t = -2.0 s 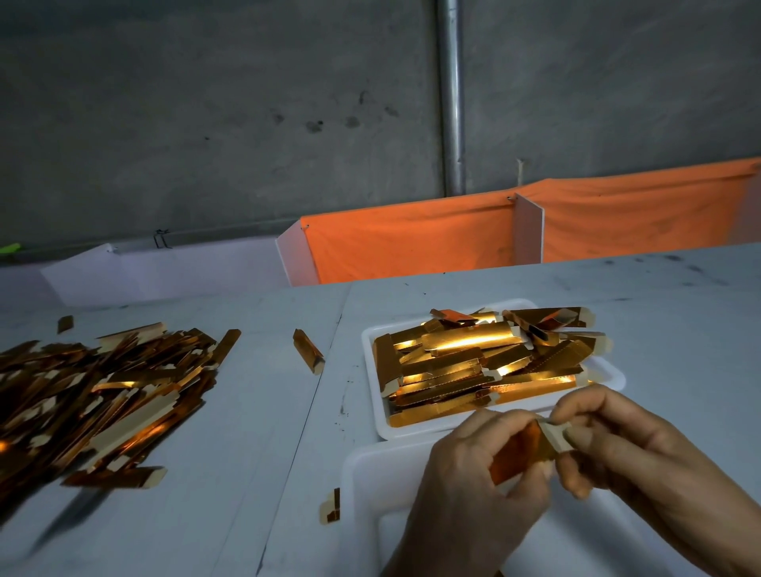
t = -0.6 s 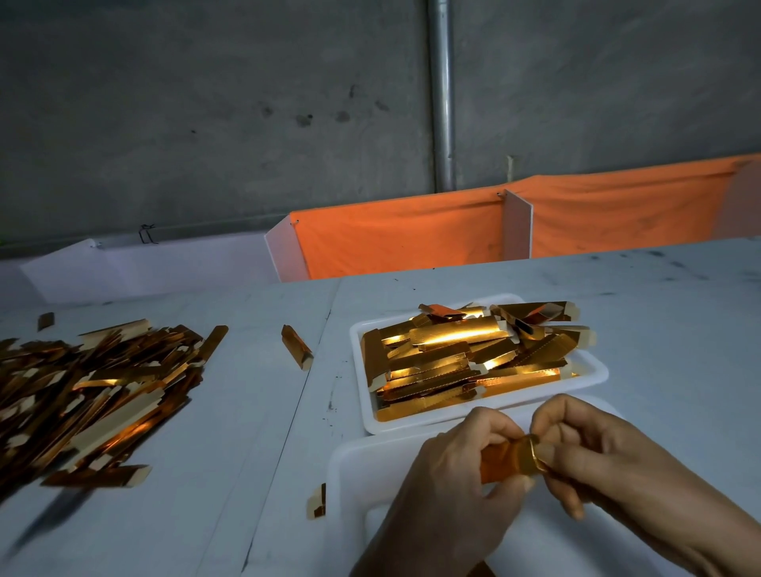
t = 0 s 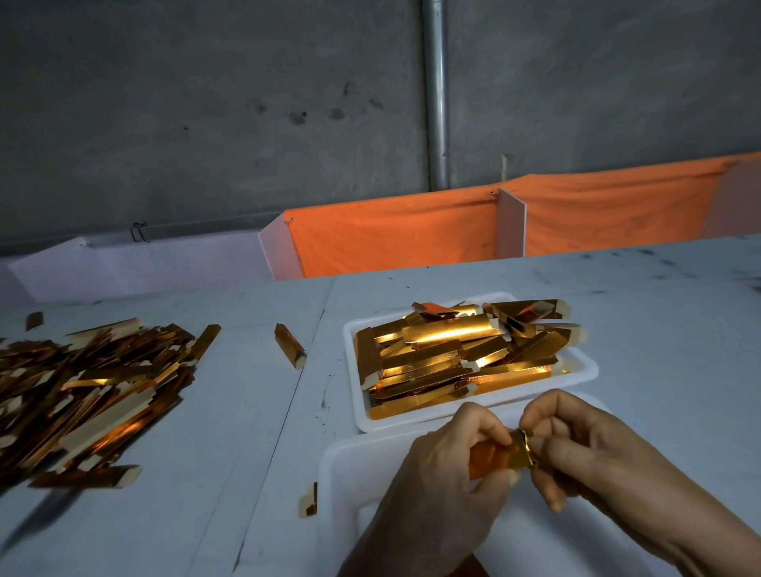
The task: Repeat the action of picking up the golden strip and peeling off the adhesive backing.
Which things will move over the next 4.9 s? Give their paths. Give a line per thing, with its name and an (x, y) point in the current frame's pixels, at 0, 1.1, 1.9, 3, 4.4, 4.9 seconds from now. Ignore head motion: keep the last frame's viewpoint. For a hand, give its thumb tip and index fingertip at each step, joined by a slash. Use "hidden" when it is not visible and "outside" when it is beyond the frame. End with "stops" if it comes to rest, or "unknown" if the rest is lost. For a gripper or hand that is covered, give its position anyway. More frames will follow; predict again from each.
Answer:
golden foil strip: (493, 457) (498, 458) (490, 459) (490, 459) (482, 421) (491, 393)
left hand: (534, 469)/(531, 437) (540, 461)/(541, 449) (550, 471)/(540, 438) (542, 472)/(538, 422) (401, 380)/(414, 361) (449, 398)/(464, 385)
right hand: (525, 443)/(515, 438) (522, 431)/(510, 432) (527, 452)/(524, 446) (521, 461)/(524, 451) (539, 411)/(538, 411) (542, 411)/(536, 403)

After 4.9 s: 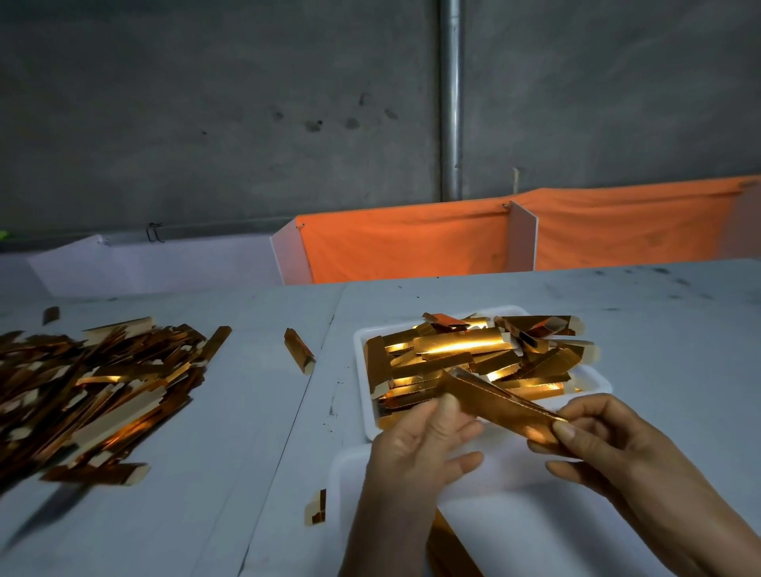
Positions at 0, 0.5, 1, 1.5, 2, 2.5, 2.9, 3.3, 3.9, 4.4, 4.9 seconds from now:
golden foil strip: (504, 408) (474, 429) (531, 432) (530, 441) (533, 459) (525, 461) (524, 463) (521, 467) (521, 467) (525, 475) (525, 476)
left hand: (464, 412)/(477, 399) (465, 396)/(434, 352) (518, 421)/(527, 375) (540, 436)/(534, 380) (575, 483)/(551, 420) (558, 469)/(531, 382) (567, 484)/(545, 401) (560, 484)/(549, 447) (552, 488)/(559, 456) (551, 493)/(552, 455) (560, 493)/(561, 462)
right hand: (556, 429)/(549, 421) (493, 487)/(500, 469) (554, 437)/(528, 400) (549, 444)/(533, 429) (553, 433)/(542, 450) (548, 430)/(531, 432) (553, 449)/(548, 436) (555, 456)/(552, 449) (544, 448)/(550, 451) (552, 444)/(563, 476) (551, 435)/(535, 434)

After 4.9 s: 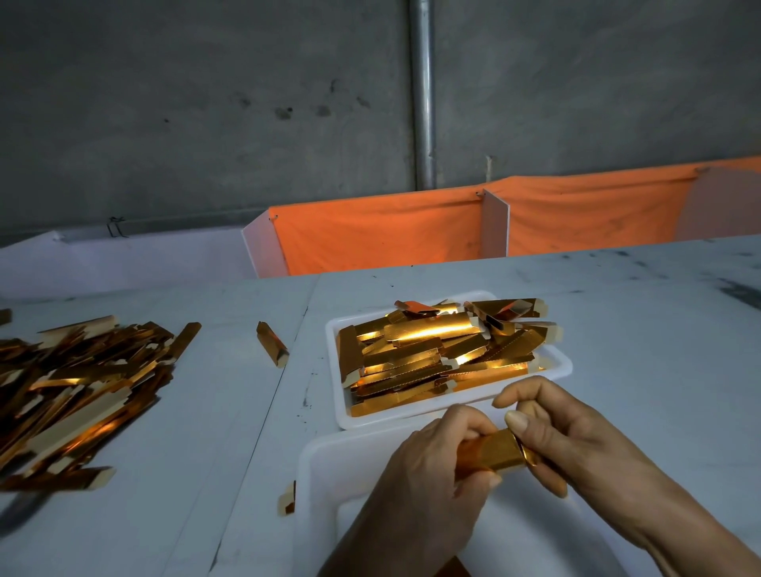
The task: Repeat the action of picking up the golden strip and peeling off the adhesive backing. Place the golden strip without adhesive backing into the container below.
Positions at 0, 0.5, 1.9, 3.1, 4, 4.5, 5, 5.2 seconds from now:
golden foil strip: (485, 452) (479, 449) (491, 457) (475, 434) (461, 471) (446, 534) (431, 545) (450, 552)
left hand: (518, 466)/(517, 437) (511, 463)/(505, 427) (515, 468)/(519, 402) (490, 436)/(487, 385) (386, 386)/(395, 384) (384, 395)/(383, 374) stops
right hand: (509, 412)/(495, 411) (509, 427)/(501, 429) (528, 437)/(499, 431) (522, 400)/(486, 412) (500, 442)/(498, 439) (492, 552)/(494, 528) (453, 558)/(462, 535) (467, 422)/(455, 404)

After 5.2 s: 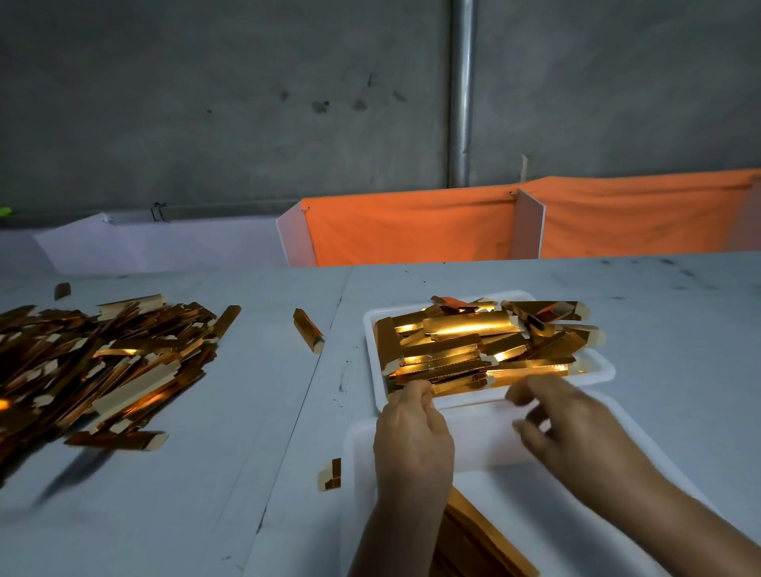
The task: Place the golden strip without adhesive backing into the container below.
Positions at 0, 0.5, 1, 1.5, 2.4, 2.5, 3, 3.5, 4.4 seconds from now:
golden foil strip: (527, 372) (551, 366) (514, 402) (528, 413) (512, 412) (512, 415) (511, 419) (515, 409) (520, 422)
left hand: (427, 388)/(424, 368) (433, 390)/(429, 360) (507, 433)/(490, 373) (549, 426)/(521, 367) (559, 498)/(521, 421) (559, 503)/(520, 427) (520, 417)/(504, 363) (530, 409)/(502, 354) (525, 439)/(514, 396)
right hand: (509, 416)/(498, 398) (474, 369)/(465, 368) (535, 380)/(512, 379) (568, 390)/(532, 385) (525, 402)/(527, 404) (520, 405)/(523, 410) (523, 415)/(504, 410) (530, 399)/(512, 406) (523, 433)/(508, 428)

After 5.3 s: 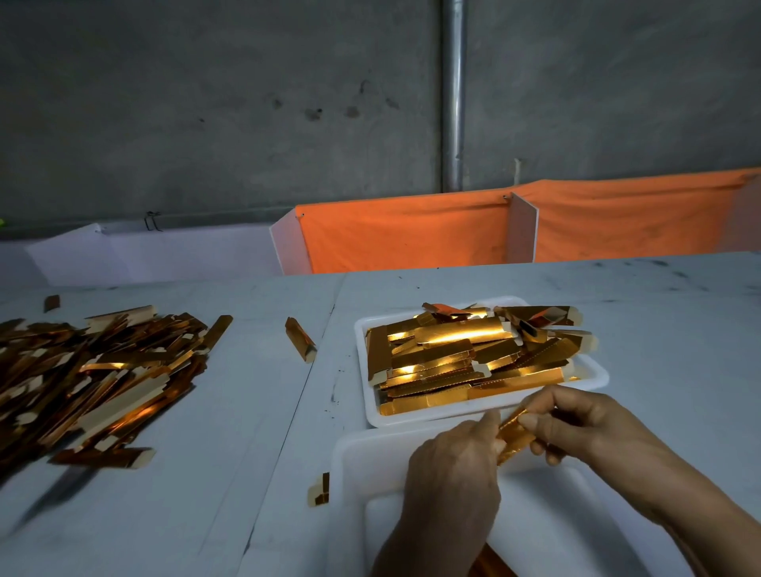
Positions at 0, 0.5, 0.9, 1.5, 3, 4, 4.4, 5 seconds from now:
golden foil strip: (511, 437) (509, 429) (511, 434) (491, 434) (494, 446) (504, 448) (512, 441) (497, 440)
left hand: (499, 450)/(499, 398) (511, 417)/(512, 388) (538, 443)/(523, 379) (522, 444)/(521, 408) (518, 454)/(518, 406) (508, 442)/(523, 395) (519, 445)/(526, 395) (513, 445)/(530, 422)
right hand: (519, 421)/(512, 434) (535, 420)/(504, 420) (540, 405)/(520, 406) (544, 415)/(526, 407) (525, 439)/(518, 433) (521, 433)/(515, 429) (530, 418)/(518, 424) (526, 410)/(488, 443)

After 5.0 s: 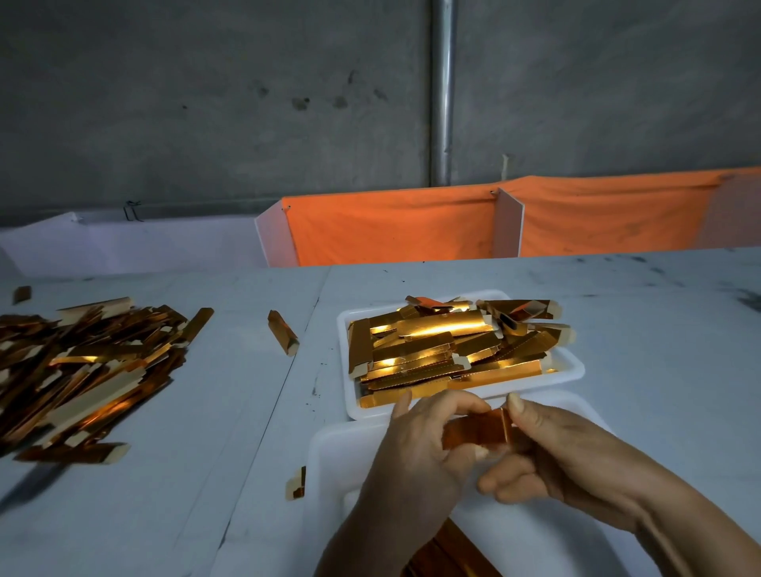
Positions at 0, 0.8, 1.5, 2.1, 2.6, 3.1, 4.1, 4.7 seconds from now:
golden foil strip: (473, 431) (458, 435) (486, 440) (467, 420) (466, 424) (470, 437) (478, 431) (495, 427)
left hand: (488, 436)/(505, 413) (466, 408)/(446, 379) (533, 458)/(504, 387) (493, 425)/(489, 381) (500, 437)/(480, 404) (496, 436)/(493, 406) (494, 431)/(496, 417) (497, 431)/(509, 424)
right hand: (502, 401)/(465, 434) (462, 451)/(465, 432) (500, 417)/(481, 402) (494, 411)/(493, 406) (507, 425)/(491, 411) (493, 427)/(487, 426) (499, 427)/(493, 423) (505, 411)/(489, 413)

